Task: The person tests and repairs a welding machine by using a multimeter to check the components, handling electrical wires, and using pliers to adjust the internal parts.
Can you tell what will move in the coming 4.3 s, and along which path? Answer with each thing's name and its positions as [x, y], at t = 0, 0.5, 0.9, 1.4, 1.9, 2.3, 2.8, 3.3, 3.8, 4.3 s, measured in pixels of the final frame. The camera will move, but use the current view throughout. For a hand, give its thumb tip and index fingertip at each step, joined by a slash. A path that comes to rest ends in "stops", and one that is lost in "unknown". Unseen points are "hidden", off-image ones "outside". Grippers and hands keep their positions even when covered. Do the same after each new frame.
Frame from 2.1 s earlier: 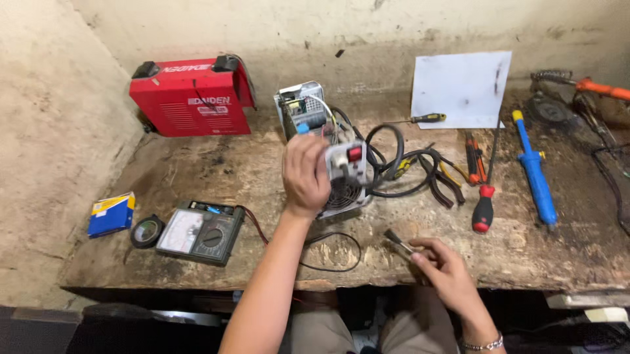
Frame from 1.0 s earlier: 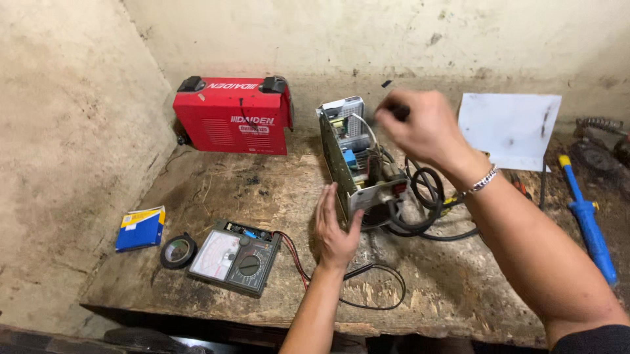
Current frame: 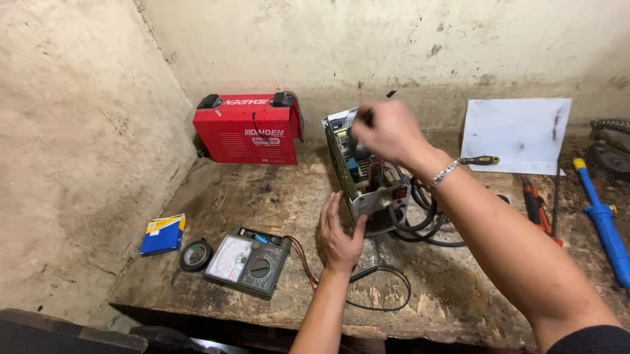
open welding machine chassis: [364, 172] [362, 173] [351, 172] [349, 185] [364, 172] [383, 166] [354, 176] [368, 160] [392, 143] [400, 135]
small black brush: [366, 118] [369, 139] [387, 136] [412, 131] [441, 125] [447, 171] [463, 174] [491, 160] [477, 165] [464, 169]
left hand: [366, 217]/[338, 195] [365, 216]/[339, 195] [363, 214]/[333, 193] [350, 210]/[341, 199] [357, 218]/[348, 210] [369, 144]/[343, 131] [359, 113]/[344, 113] [383, 83]/[359, 93] [395, 113]/[371, 105] [397, 129]/[380, 131]
right hand: [350, 131]/[360, 130] [356, 151]/[368, 155] [349, 158]/[354, 155] [325, 175]/[334, 168] [435, 120]/[435, 123] [442, 176]/[426, 166] [456, 188]/[449, 175] [485, 177]/[479, 163] [471, 181]/[467, 168] [462, 179]/[458, 169]

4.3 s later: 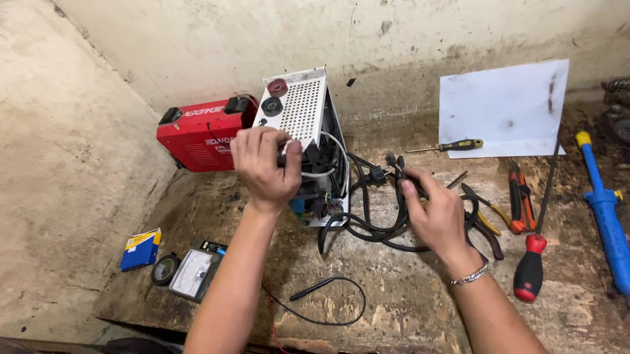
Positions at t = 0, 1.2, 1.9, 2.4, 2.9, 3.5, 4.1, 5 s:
open welding machine chassis: [307, 148] [313, 155] [311, 152] [322, 153] [311, 156] [326, 160] [303, 209] [302, 206]
small black brush: [402, 174] hidden hidden hidden [507, 137] [511, 154] stops
black power cord with plug: [379, 211] [379, 211] [379, 211] [379, 211] [379, 211] [379, 211] [428, 185] [430, 143]
left hand: [298, 143]/[287, 144] [337, 194]/[323, 180] [337, 190]/[323, 179] [339, 188]/[325, 181] [312, 124]/[290, 121] [316, 66]/[289, 79] [240, 166]/[226, 173] [245, 163]/[249, 156]
right hand: [403, 185]/[400, 173] [364, 75]/[379, 83] [327, 85]/[339, 101] [348, 67]/[350, 56] [471, 182]/[492, 147] [447, 332]/[437, 320] [402, 246]/[390, 237] [387, 225]/[391, 204]

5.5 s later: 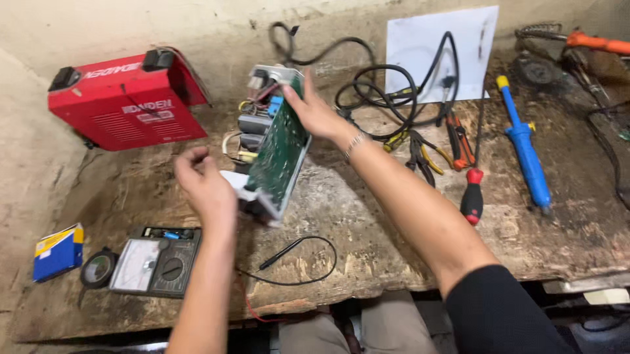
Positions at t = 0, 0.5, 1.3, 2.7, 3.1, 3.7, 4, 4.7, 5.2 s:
open welding machine chassis: [268, 143] [273, 149] [279, 156] stops
red multimeter probe: [252, 311] [252, 311] [301, 321] [221, 334] [282, 242] [299, 247] stops
black multimeter probe: [281, 254] [281, 254] [281, 254] [358, 212] [350, 230] [331, 233] stops
left hand: [207, 160]/[203, 152] [244, 204]/[237, 199] [314, 321]/[318, 319] [250, 292]/[246, 279] [296, 232]/[289, 226] [304, 233]/[305, 229] [302, 234]/[306, 230] [304, 237]/[305, 228] [303, 236]/[306, 233]
right hand: [278, 86]/[306, 69] [440, 165]/[441, 148] [321, 335]/[323, 329] [353, 222]/[343, 213] [334, 236]/[333, 227] [312, 227]/[309, 218] [313, 227]/[310, 217] [319, 229]/[316, 216] [314, 226]/[310, 216]

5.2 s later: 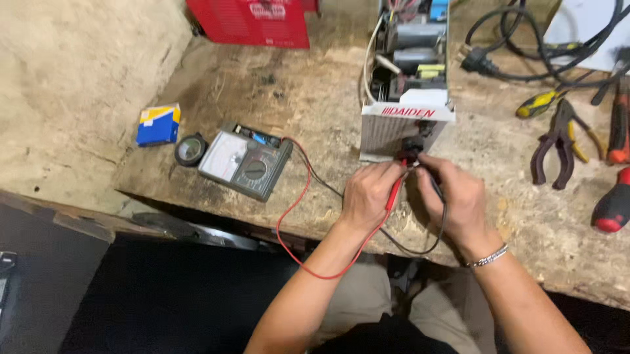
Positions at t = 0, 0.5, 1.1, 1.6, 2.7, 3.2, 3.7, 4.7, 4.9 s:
black multimeter probe: [433, 183] [451, 190] [437, 147] [432, 152] [432, 179] [432, 183] [432, 181] [454, 185] [436, 175]
right hand: [418, 171]/[418, 159] [444, 178]/[432, 168] [425, 127]/[444, 133] [419, 134]/[425, 128] [423, 170]/[415, 159] [422, 167]/[414, 162] [425, 168]/[417, 159] [473, 190]/[442, 159] [449, 186]/[424, 175]

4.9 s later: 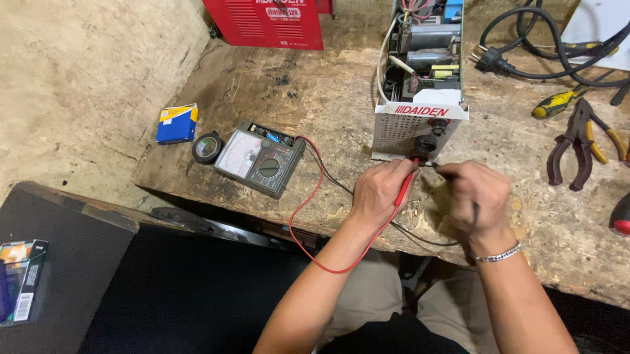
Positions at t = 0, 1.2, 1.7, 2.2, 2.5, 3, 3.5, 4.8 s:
black multimeter probe: [448, 174] [444, 179] [445, 177] [462, 167] [457, 147] [442, 174] [436, 186] [436, 186]
right hand: [461, 185]/[436, 174] [440, 165]/[430, 162] [441, 164]/[431, 163] [444, 175]/[455, 155] [442, 168]/[449, 135] [440, 185]/[439, 161] [431, 169]/[427, 165] [429, 169]/[427, 166]

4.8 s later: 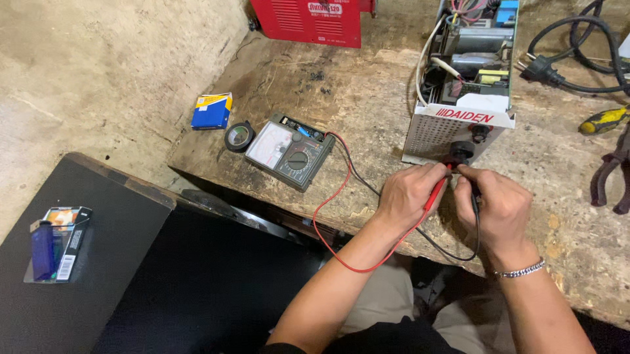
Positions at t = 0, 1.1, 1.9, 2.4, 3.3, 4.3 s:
black multimeter probe: [471, 194] [500, 156] [499, 169] [471, 193] [469, 192] [499, 159]
right hand: [466, 176]/[464, 172] [477, 165]/[479, 150] [469, 187]/[480, 167] [463, 175]/[462, 173] [465, 177]/[467, 177] [477, 175]/[483, 151]

